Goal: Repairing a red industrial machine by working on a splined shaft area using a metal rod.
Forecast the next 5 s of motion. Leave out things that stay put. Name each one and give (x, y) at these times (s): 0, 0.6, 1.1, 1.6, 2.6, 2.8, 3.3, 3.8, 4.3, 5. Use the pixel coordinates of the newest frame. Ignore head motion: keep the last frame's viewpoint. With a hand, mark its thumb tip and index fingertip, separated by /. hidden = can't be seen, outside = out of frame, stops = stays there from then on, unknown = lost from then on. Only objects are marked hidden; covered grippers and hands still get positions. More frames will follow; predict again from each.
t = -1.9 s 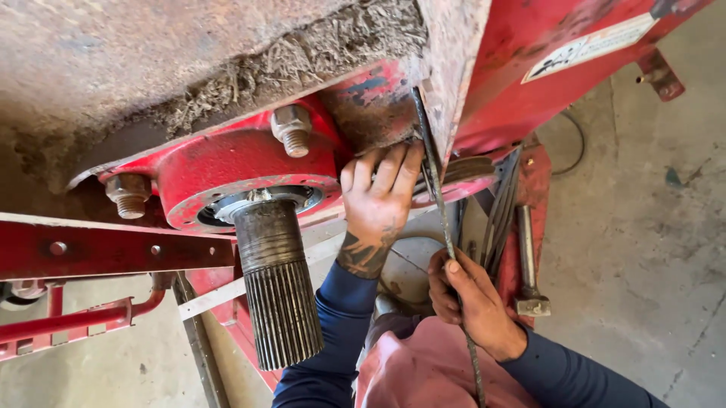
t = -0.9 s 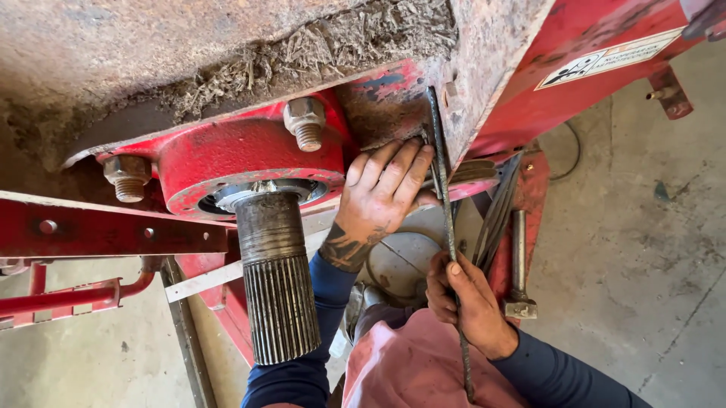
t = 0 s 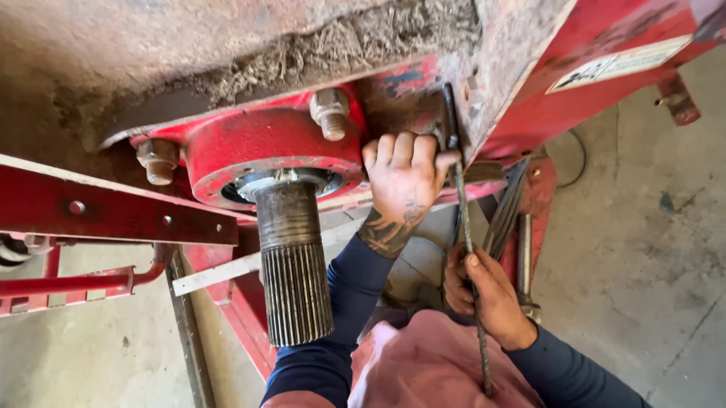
T-handle tap wrench: (438, 141) (442, 144) (445, 146) (443, 136) hidden hidden (453, 153) (383, 165) (381, 164) hidden
left hand: (460, 155)/(430, 156) (457, 144)/(434, 152) (449, 148)/(431, 149) (447, 138)/(430, 141) (442, 135)/(426, 143) (444, 133)/(428, 141) (445, 155)/(439, 149) (440, 163)/(439, 110) (439, 160)/(442, 105) (436, 162)/(446, 113)
right hand: (471, 256)/(452, 268) (474, 256)/(457, 264) (497, 275)/(461, 259) (479, 267)/(472, 236) (474, 275)/(477, 227) (475, 274)/(476, 228) stops

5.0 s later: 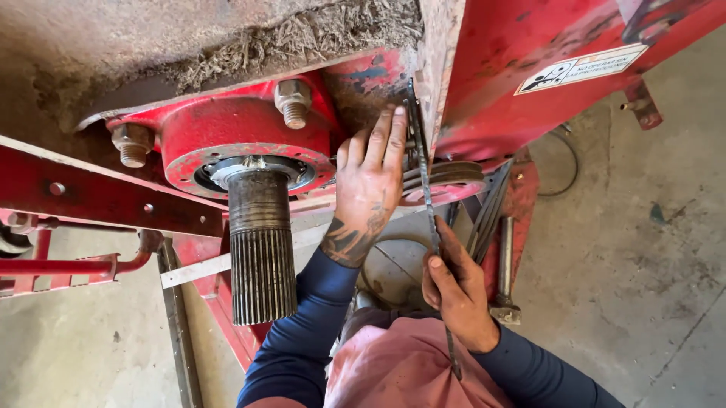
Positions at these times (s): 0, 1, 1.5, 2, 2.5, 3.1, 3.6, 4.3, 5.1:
T-handle tap wrench: hidden (380, 150) (382, 152) (383, 152) (385, 150) (401, 144) (391, 143) (368, 155) (343, 168)
left hand: (395, 155)/(399, 106) (408, 188)/(402, 172) (417, 153)/(408, 121) (413, 141)/(407, 176) (416, 143)/(411, 177) (405, 189)/(407, 155) (406, 188)/(401, 148) (412, 123)/(395, 157) (403, 162)/(401, 121)
right hand: (435, 262)/(438, 220) (432, 263)/(437, 222) (433, 264)/(439, 221) (433, 262)/(438, 221) (434, 263)/(440, 222) (435, 270)/(439, 230) (427, 277)/(434, 236) stops

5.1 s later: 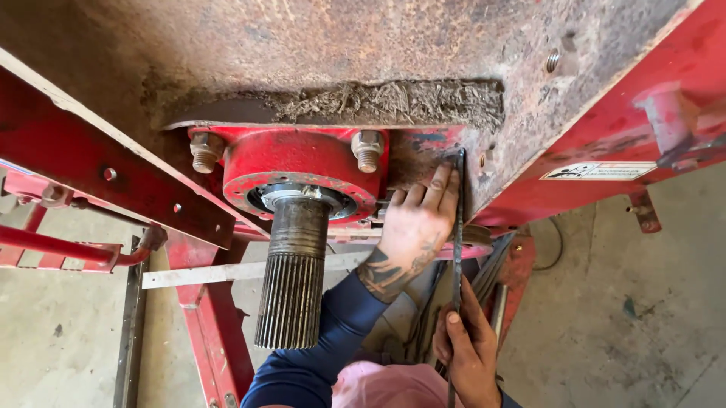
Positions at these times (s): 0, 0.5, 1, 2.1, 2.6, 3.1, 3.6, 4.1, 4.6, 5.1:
T-handle tap wrench: (388, 202) (406, 204) (422, 206) (400, 200) (393, 199) (416, 201) (446, 200) hidden hidden hidden
left hand: (443, 206)/(450, 170) (452, 213)/(451, 195) (451, 214)/(452, 182) (449, 209)/(452, 183) (444, 215)/(450, 184) (453, 217)/(453, 187) (452, 241)/(451, 200) (462, 187)/(440, 201) (438, 210)/(453, 173) (438, 206)/(442, 187)

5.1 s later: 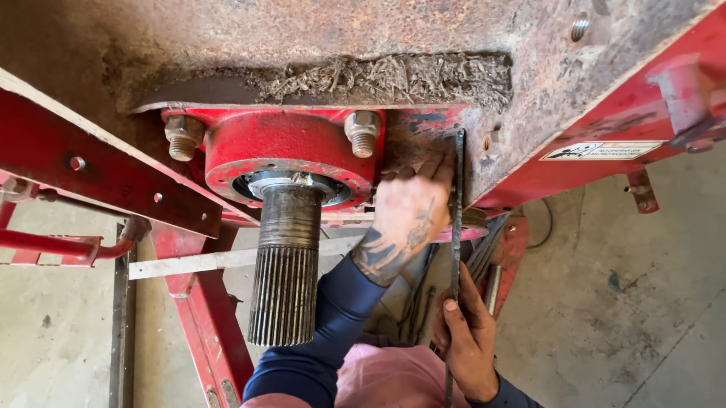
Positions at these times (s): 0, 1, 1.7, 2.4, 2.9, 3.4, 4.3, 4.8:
T-handle tap wrench: hidden (420, 189) (385, 189) (383, 189) (381, 190) hidden hidden (417, 187)
left hand: (436, 190)/(440, 170) (455, 192)/(441, 208) (442, 197)/(447, 169) (442, 215)/(453, 175) (445, 214)/(445, 177) (462, 158)/(432, 183) (453, 204)/(436, 188) (441, 196)/(440, 171)

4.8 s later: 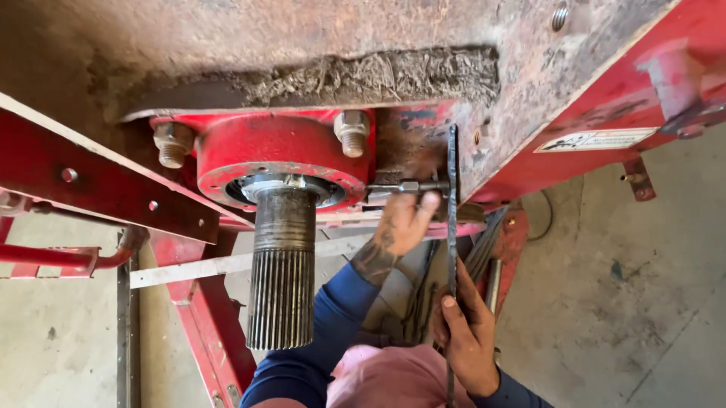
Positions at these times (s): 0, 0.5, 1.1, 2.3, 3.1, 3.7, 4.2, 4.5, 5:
long flat metal bar: (453, 267) (453, 265) (440, 284) (435, 287) (429, 267) (432, 268) (428, 269) (429, 265) (425, 269)
T-handle tap wrench: (412, 186) (412, 182) (357, 182) hidden hidden (356, 186) (351, 189) (353, 188) (348, 185)
left hand: (436, 194)/(435, 169) (448, 183)/(435, 206) (414, 199)/(416, 166) (427, 197)/(421, 153) (406, 195)/(412, 158) (425, 205)/(425, 177) (409, 201)/(419, 181) (406, 195)/(417, 173) (413, 206)/(415, 171)
right hand: (446, 297)/(453, 257) (447, 295)/(456, 255) (437, 298)/(441, 255) (428, 304)/(434, 260) (426, 301)/(432, 259) (426, 298)/(435, 258) (425, 301)/(433, 262) stops

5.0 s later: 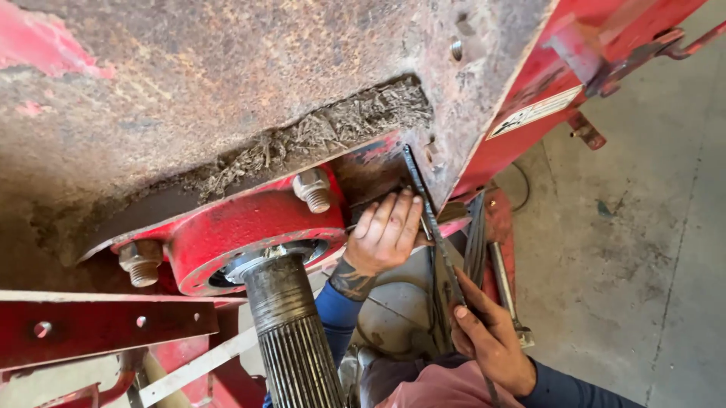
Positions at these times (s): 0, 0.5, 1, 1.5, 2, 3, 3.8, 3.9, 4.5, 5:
long flat metal bar: (454, 281) (452, 278) (451, 277) (459, 279) (462, 289) (471, 286) stops
T-handle tap wrench: (355, 227) (352, 223) (354, 224) (374, 228) (397, 233) (407, 226) (413, 225) (414, 225) (418, 225) (411, 221)
left hand: (424, 227)/(415, 195) (425, 224)/(412, 194) (430, 228)/(413, 192) (430, 197)/(410, 210) (461, 281)/(449, 274) (432, 208)/(436, 230) (429, 207)/(425, 190) (436, 209)/(430, 206) (441, 214)/(426, 183) (442, 208)/(434, 226)
right hand: (459, 314)/(454, 272) (457, 311)/(452, 270) (456, 311)/(452, 270) (466, 313)/(460, 271) (467, 319)/(461, 278) (476, 321)/(470, 278) (478, 317)/(473, 271) stops

